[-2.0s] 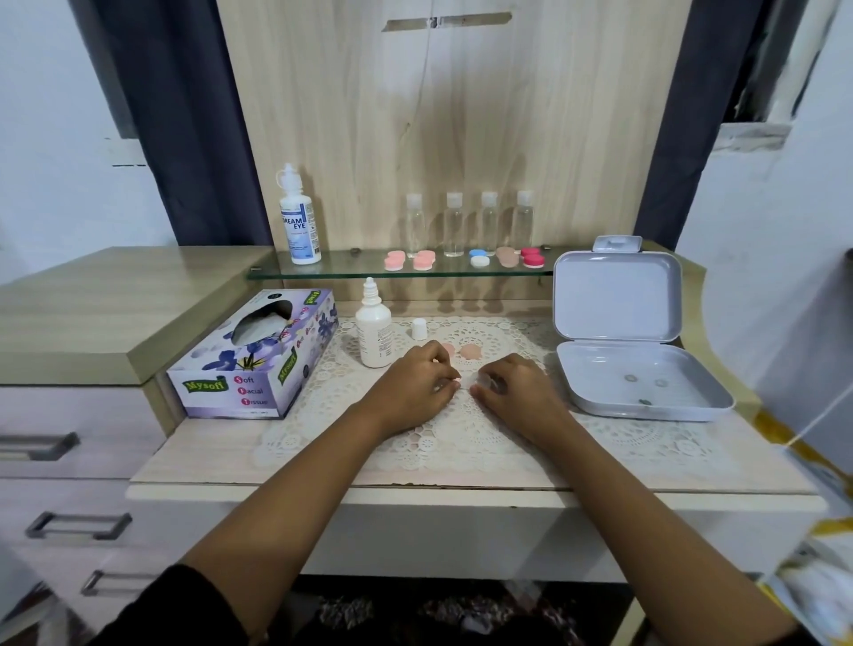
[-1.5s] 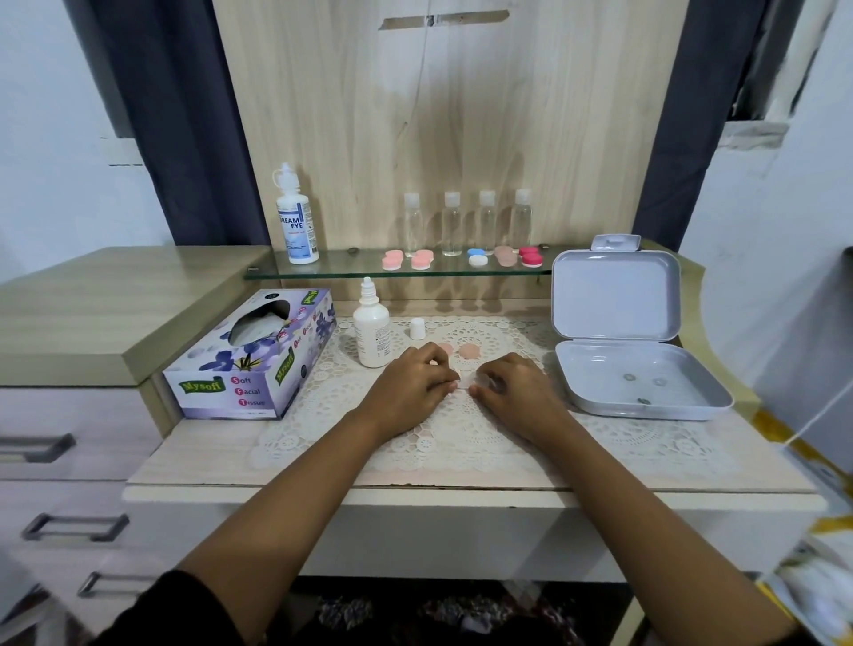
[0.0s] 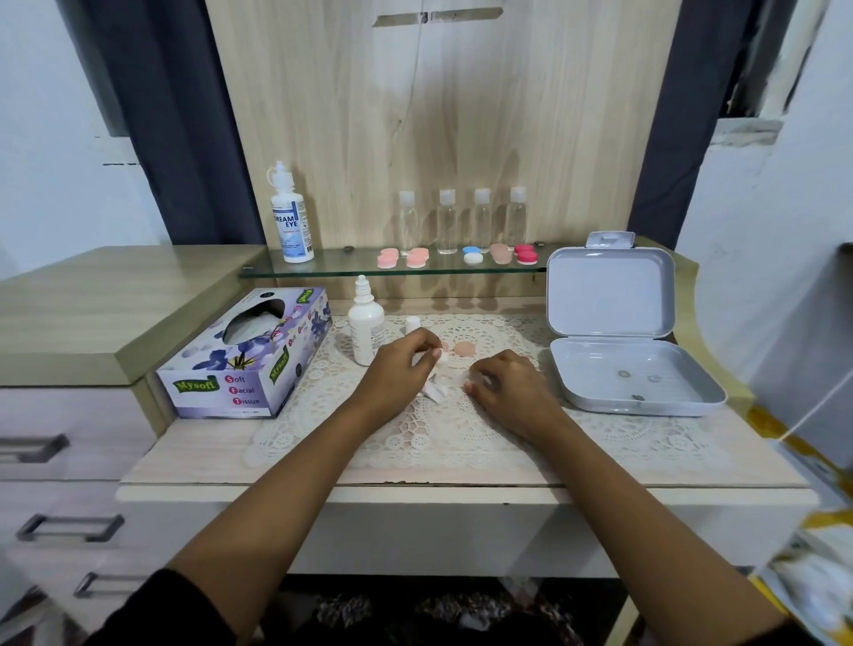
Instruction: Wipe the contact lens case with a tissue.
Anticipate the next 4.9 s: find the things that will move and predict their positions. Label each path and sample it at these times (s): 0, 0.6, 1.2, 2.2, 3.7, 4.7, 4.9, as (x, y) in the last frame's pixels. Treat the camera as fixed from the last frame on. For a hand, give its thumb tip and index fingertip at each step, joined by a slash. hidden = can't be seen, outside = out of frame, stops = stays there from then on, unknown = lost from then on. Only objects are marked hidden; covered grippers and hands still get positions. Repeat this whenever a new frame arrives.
white tissue: (432, 389) (460, 388) (461, 386) (457, 380) (502, 355) (469, 380) (469, 381)
left hand: (440, 350)/(444, 353) (473, 367)/(475, 367) (465, 379)/(479, 377) (466, 383)/(475, 375) (452, 379)/(452, 356) (455, 377)/(455, 367) (456, 377)/(455, 368)
right hand: (466, 380)/(467, 375) (464, 382)/(471, 379) (464, 384)/(471, 384) (464, 384)/(469, 382) (491, 349)/(501, 354) (472, 375)/(471, 383) (474, 375)/(473, 383)

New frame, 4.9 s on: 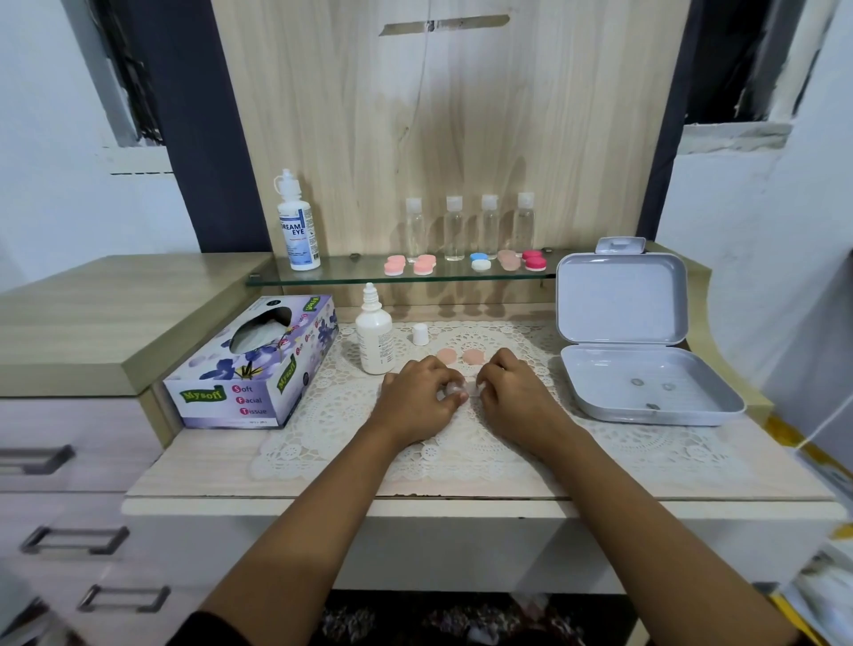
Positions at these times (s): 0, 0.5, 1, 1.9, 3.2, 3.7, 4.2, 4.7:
white tissue: (478, 389) (493, 371) (506, 361) (463, 363) (492, 363) (484, 383) (507, 369) (512, 375)
clear contact lens case base: (465, 388) (473, 383) (470, 366) (454, 370) (466, 370) (461, 376) stops
left hand: (465, 385)/(464, 376) (470, 383)/(471, 370) (473, 377)/(471, 357) (467, 381)/(466, 356) (457, 380)/(468, 352) (452, 379)/(465, 363) (447, 387)/(461, 371) (451, 388)/(459, 352)
right hand: (484, 383)/(482, 392) (507, 363)/(491, 358) (489, 354)/(491, 344) (469, 374)/(466, 367) (507, 360)/(495, 342) (477, 391)/(476, 378) (503, 360)/(501, 347) (512, 371)/(509, 364)

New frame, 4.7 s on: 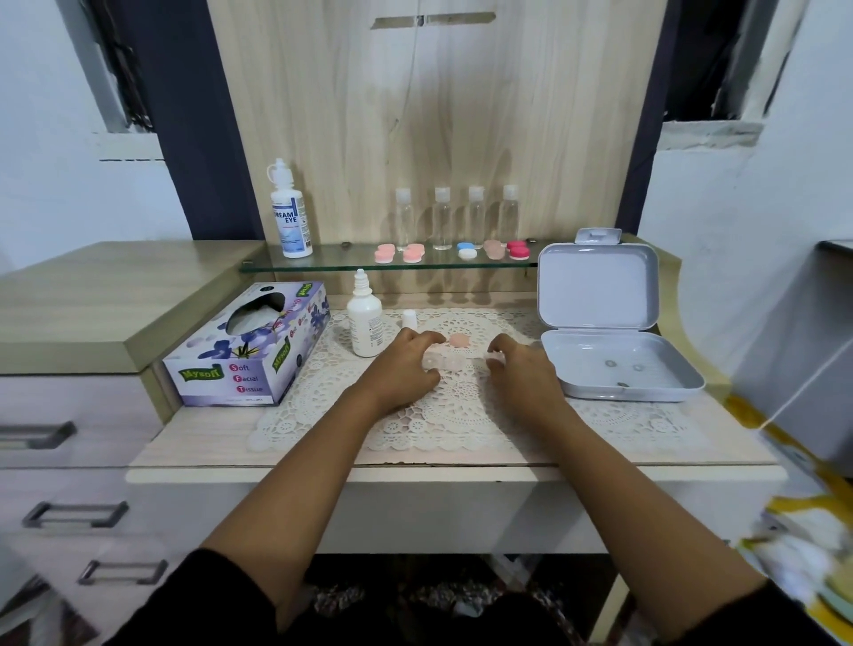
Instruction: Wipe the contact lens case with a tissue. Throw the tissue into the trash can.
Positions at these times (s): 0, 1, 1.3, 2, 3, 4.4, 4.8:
white tissue: (494, 357) (385, 363) (310, 381) (80, 467) outside hidden hidden
left hand: (437, 369)/(445, 335) (338, 446)/(355, 429) (292, 479)/(313, 462) (123, 606)/(156, 578) outside (76, 551)/(110, 507) (264, 427)/(284, 396)
right hand: (495, 352)/(492, 347) (381, 366)/(367, 358) (318, 384)/(302, 377) (73, 469)/(55, 458) outside (65, 438)/(58, 421) (274, 364)/(269, 354)

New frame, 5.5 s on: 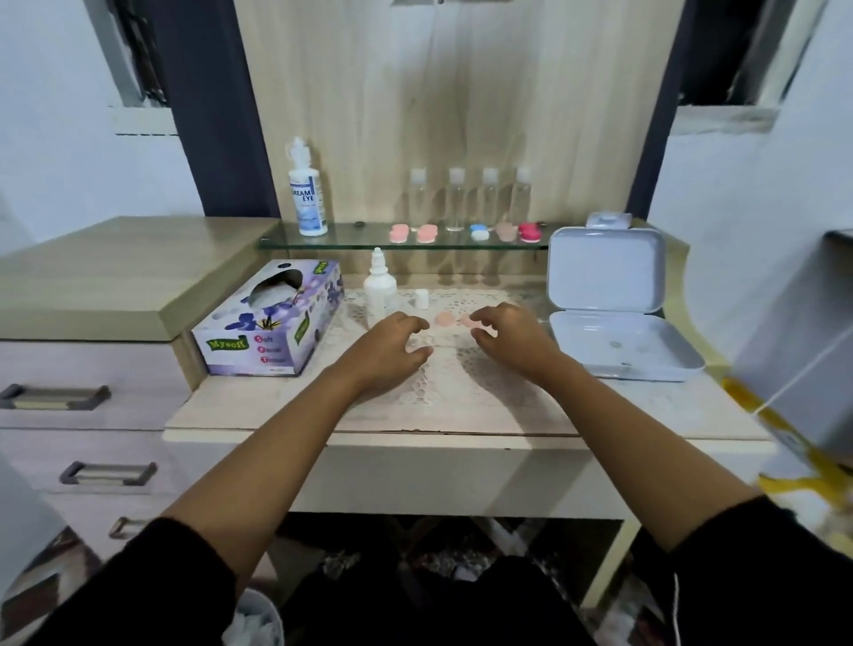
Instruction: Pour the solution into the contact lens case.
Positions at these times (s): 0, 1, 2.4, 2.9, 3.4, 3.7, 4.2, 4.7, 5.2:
small white solution bottle: (380, 292) (379, 289) (411, 319) (413, 319) (415, 318) (416, 318) (425, 313) (437, 313) (437, 314)
left hand: (432, 344)/(429, 321) (397, 303)/(347, 282) (394, 338)/(406, 303) (394, 331)/(411, 299) (396, 331)/(412, 299) (399, 330)/(412, 298) (404, 329)/(420, 295) (416, 323)/(435, 295) (415, 327)/(433, 295)
right hand: (473, 330)/(470, 317) (466, 339)/(471, 335) stops

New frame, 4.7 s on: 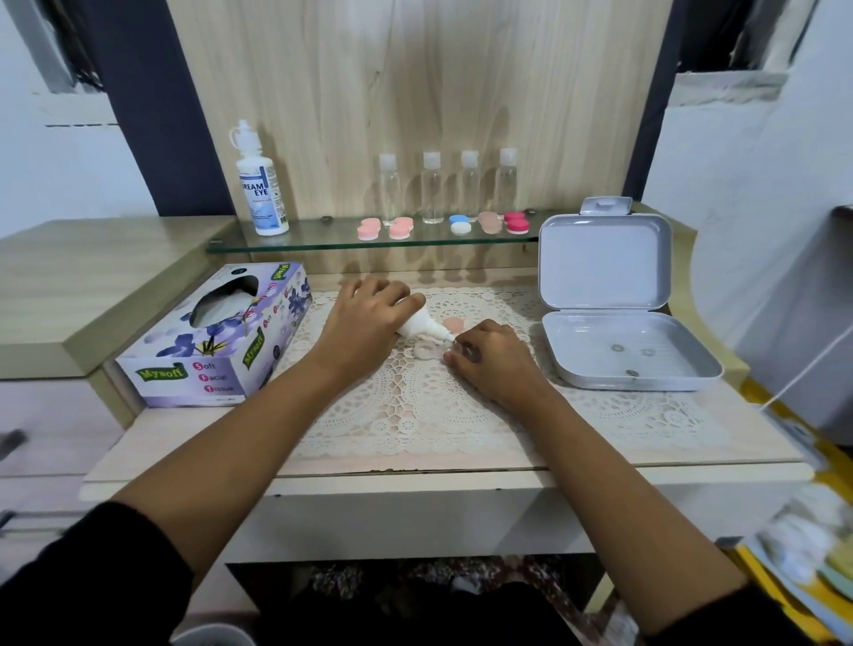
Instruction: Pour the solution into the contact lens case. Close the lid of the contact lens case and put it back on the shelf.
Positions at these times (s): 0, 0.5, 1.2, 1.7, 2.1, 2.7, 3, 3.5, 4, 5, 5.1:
small white solution bottle: (414, 321) (414, 322) (415, 322) (404, 313) (368, 293) (357, 298) stops
peach lens case lid: (425, 324) (425, 324) (425, 324) (425, 324) (425, 324) (425, 324) (425, 324) (430, 324) (426, 321) (428, 347) (426, 347)
left hand: (392, 332)/(411, 299) (390, 336)/(409, 300) (393, 335)/(411, 300) (407, 331)/(402, 291) (393, 302)/(364, 277) (381, 299)/(331, 271) (405, 297)/(400, 274) (435, 323)/(422, 308) (433, 319)/(432, 311) (429, 347)/(434, 331) (431, 347)/(434, 333)

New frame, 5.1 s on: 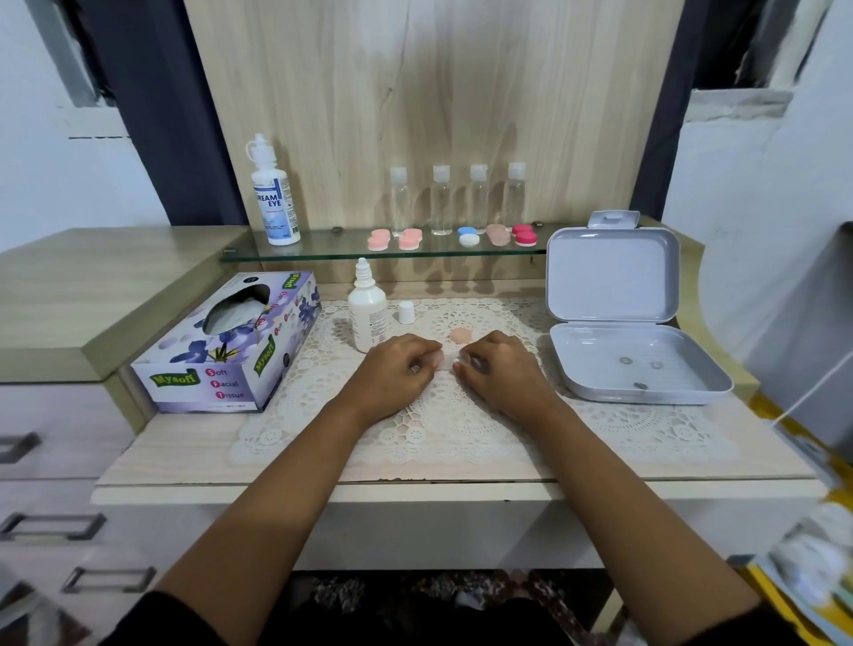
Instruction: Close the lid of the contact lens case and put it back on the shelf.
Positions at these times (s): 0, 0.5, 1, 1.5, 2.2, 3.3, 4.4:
right hand: (455, 361)/(460, 360) (455, 362)/(462, 364) (455, 361)/(457, 360) (455, 362)/(455, 357) (456, 361)/(455, 358) (456, 357)/(461, 345) (462, 332)/(458, 328)

